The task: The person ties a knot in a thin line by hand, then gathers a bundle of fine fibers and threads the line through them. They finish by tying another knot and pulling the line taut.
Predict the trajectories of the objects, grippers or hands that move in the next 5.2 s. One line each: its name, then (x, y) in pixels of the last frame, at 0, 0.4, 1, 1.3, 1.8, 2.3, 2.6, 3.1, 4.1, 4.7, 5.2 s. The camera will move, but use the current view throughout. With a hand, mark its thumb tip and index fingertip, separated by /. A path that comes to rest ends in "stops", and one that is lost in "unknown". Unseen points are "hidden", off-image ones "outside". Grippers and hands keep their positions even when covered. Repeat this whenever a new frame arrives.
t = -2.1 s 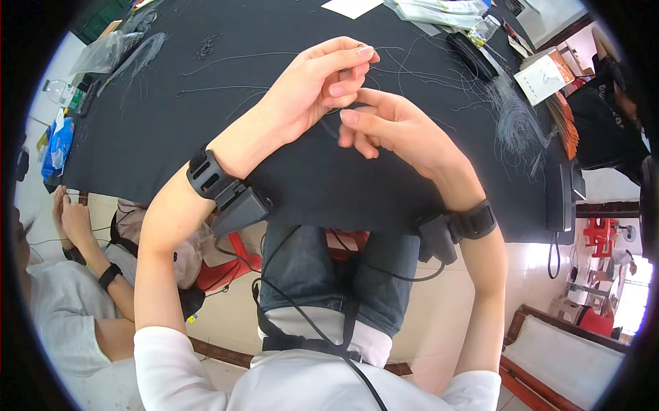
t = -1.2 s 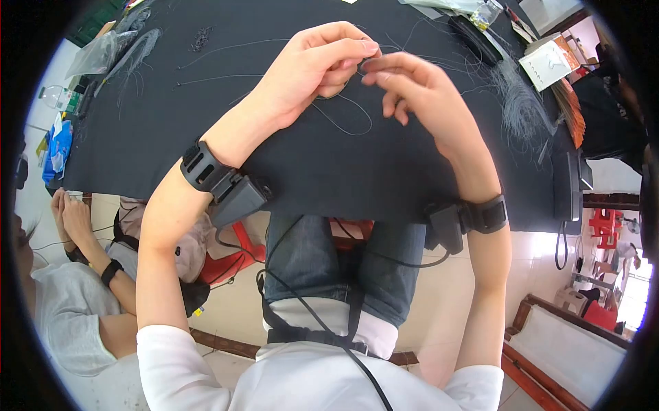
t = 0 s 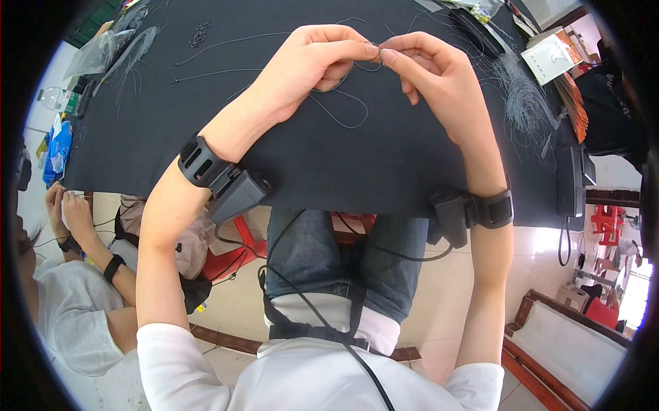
thin gray line: (355, 124) (355, 125) (354, 128) (355, 129) (356, 127) (384, 152) (392, 39) (383, 106) (403, 64) (402, 60) (416, 77)
left hand: (371, 45)/(376, 60) (371, 44)/(379, 60) (369, 40)/(379, 57) (371, 40)/(381, 54) (371, 46)/(378, 55) (351, 20)/(359, 27) (358, 22)/(361, 26) (373, 53)/(372, 52) (371, 41)/(369, 46) (360, 54)/(359, 61) (370, 68)/(366, 74)
right hand: (388, 55)/(382, 51) (391, 51)/(386, 47) (396, 48)/(387, 42) (396, 48)/(387, 42) (388, 58)/(379, 43) (375, 64)/(361, 90) (487, 21)/(465, 15) (400, 46)/(387, 55) (454, 34)/(437, 32) (477, 26)/(465, 25) (480, 31)/(467, 32)

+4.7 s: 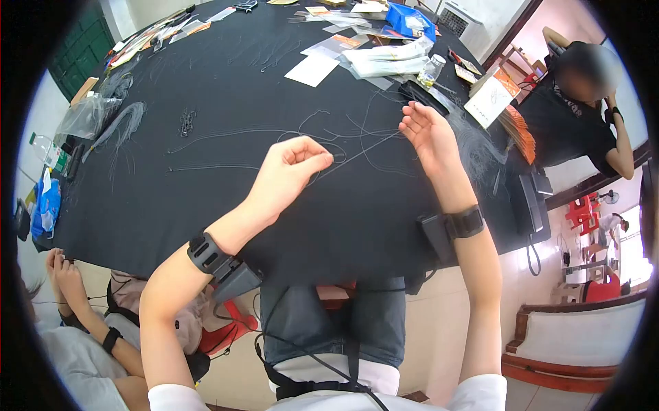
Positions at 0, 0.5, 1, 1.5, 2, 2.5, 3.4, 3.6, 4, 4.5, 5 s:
thin gray line: (362, 152) (376, 164) (360, 172) (359, 186) (357, 174) (356, 175) (348, 187) (350, 189) (352, 186) (345, 185) (353, 188)
left hand: (331, 156)/(330, 161) (339, 167)/(337, 171) (338, 182)/(345, 175) (342, 201)/(351, 190) (344, 204)/(353, 194) (344, 205)/(353, 193) (334, 184)/(339, 177) (335, 191)/(342, 186) (337, 204)/(346, 197) (330, 185)/(336, 180) (340, 202)/(345, 196)
right hand: (420, 103)/(411, 104) (423, 109)/(413, 111) (373, 165)/(369, 170) (367, 188)/(368, 194) (368, 194)/(370, 197) (367, 196)/(368, 199) (360, 198)/(365, 198) (362, 197)/(366, 197) (359, 183)/(364, 182) (355, 198)/(358, 198) (358, 179)/(359, 184)

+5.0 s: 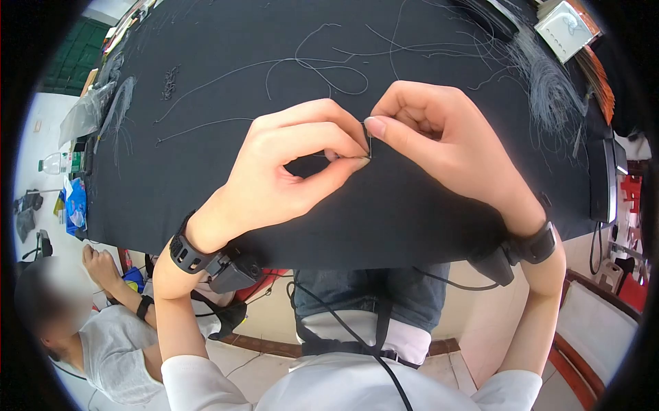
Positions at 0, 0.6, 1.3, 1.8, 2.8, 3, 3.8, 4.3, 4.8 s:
thin gray line: (370, 142) (358, 128) (359, 158) (372, 145) (375, 120) (385, 99) (491, 145) stops
bundle of gray fibers: hidden hidden hidden hidden hidden hidden (580, 106) (580, 106) (526, 85)
left hand: (350, 164)/(355, 159) (333, 133)/(343, 124) (352, 158)/(351, 156) (359, 169)/(364, 162) (353, 145)/(355, 139) (327, 106)/(330, 104) (340, 104)/(344, 109) (345, 105)/(350, 114) (351, 118)/(355, 124)
right hand: (376, 127)/(382, 133) (367, 151)/(374, 147) (370, 172)/(377, 169) (377, 119)/(372, 131) (391, 98)/(393, 103) (418, 71)/(418, 77) (553, 116)/(555, 92) (527, 167)/(526, 138) (577, 104)/(578, 102)

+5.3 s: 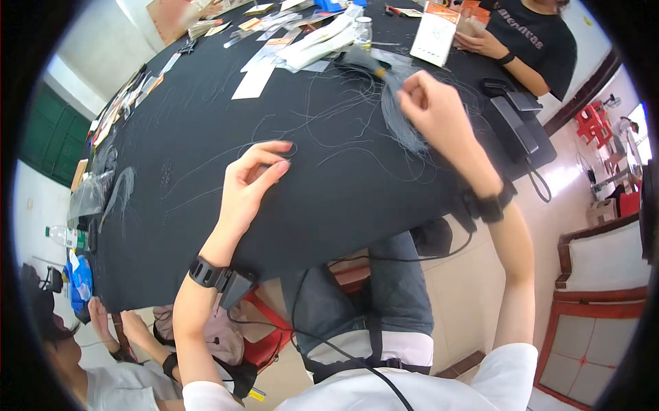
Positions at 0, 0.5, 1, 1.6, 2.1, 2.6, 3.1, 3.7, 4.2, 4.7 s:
bundle of gray fibers: (396, 95) (324, 132) (348, 134) (322, 150) (318, 168) (420, 78) (385, 103) (403, 84) stops
thin gray line: hidden hidden hidden (316, 95) hidden hidden hidden (321, 161) (277, 150) (280, 155)
left hand: (284, 165)/(288, 165) (296, 172)/(300, 168) (303, 180)/(304, 174) (310, 190)/(312, 187) (298, 173)/(300, 174) (299, 181)/(303, 180) (303, 180)/(306, 181) (305, 184)/(309, 182) (263, 154)/(271, 149) (270, 157)/(277, 152)
right hand: (403, 97)/(410, 95) (313, 175)/(320, 171) (283, 148)/(291, 141) outside/(340, 6) (309, 141)/(321, 114) (433, 4)/(433, 3) (373, 91)/(383, 86) (347, 137)/(344, 130) (282, 134)/(267, 107) (279, 161)/(268, 132)

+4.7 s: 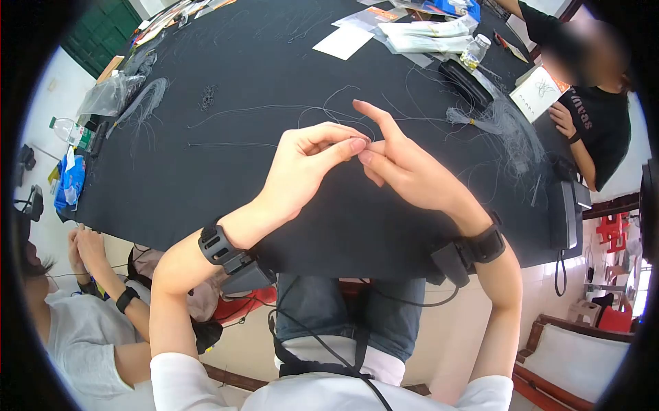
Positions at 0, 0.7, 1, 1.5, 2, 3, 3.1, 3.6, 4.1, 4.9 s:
thin gray line: (368, 146) (280, 124) (284, 165) (345, 164) (332, 167) (252, 167) (254, 167) (253, 166) stops
left hand: (358, 145)/(367, 142) (171, 110)/(176, 106) (199, 123)/(198, 120) (370, 143)/(370, 145) (347, 131)/(347, 134) (364, 143)/(372, 136) (365, 145)/(374, 138) (360, 147)/(364, 143) (363, 143)/(366, 143) (365, 138)/(371, 142)
right hand: (365, 153)/(360, 110) (392, 140)/(383, 145) (379, 148)/(369, 142) (387, 140)/(378, 130) (402, 122)/(390, 116) (387, 135)/(380, 124) (385, 136)/(381, 128) (388, 136)/(384, 129) (377, 145)/(371, 134) (381, 139)/(373, 133)

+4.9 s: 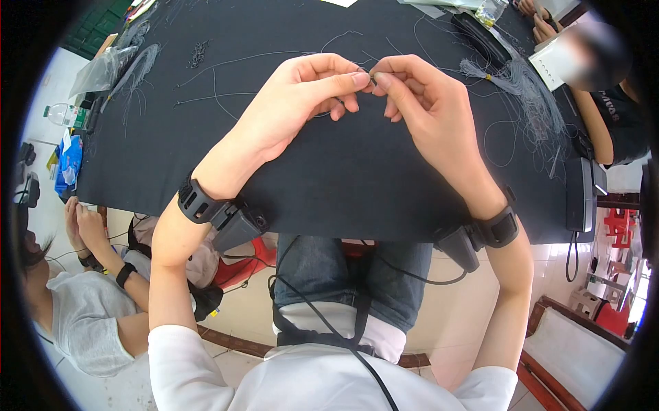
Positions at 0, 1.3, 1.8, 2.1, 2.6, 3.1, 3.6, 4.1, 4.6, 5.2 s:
thin gray line: (229, 113) (322, 153) (358, 122) (379, 161) (388, 157) stops
left hand: (364, 76)/(372, 83) (350, 52)/(364, 63) (355, 61)/(357, 66) (363, 72)/(361, 73) (363, 88)/(361, 82) (368, 92)/(367, 85) (370, 95)/(369, 87) (366, 98)/(369, 89) (369, 97)/(370, 89) (361, 89)/(365, 85)
right hand: (384, 79)/(374, 73) (340, 135)/(331, 154) (387, 81)/(379, 101) (397, 73)/(377, 95) (398, 66)/(385, 74) (388, 83)/(379, 91) (390, 85)/(379, 95) (388, 86)/(380, 95) (387, 85)/(382, 96) (398, 74)/(380, 79)

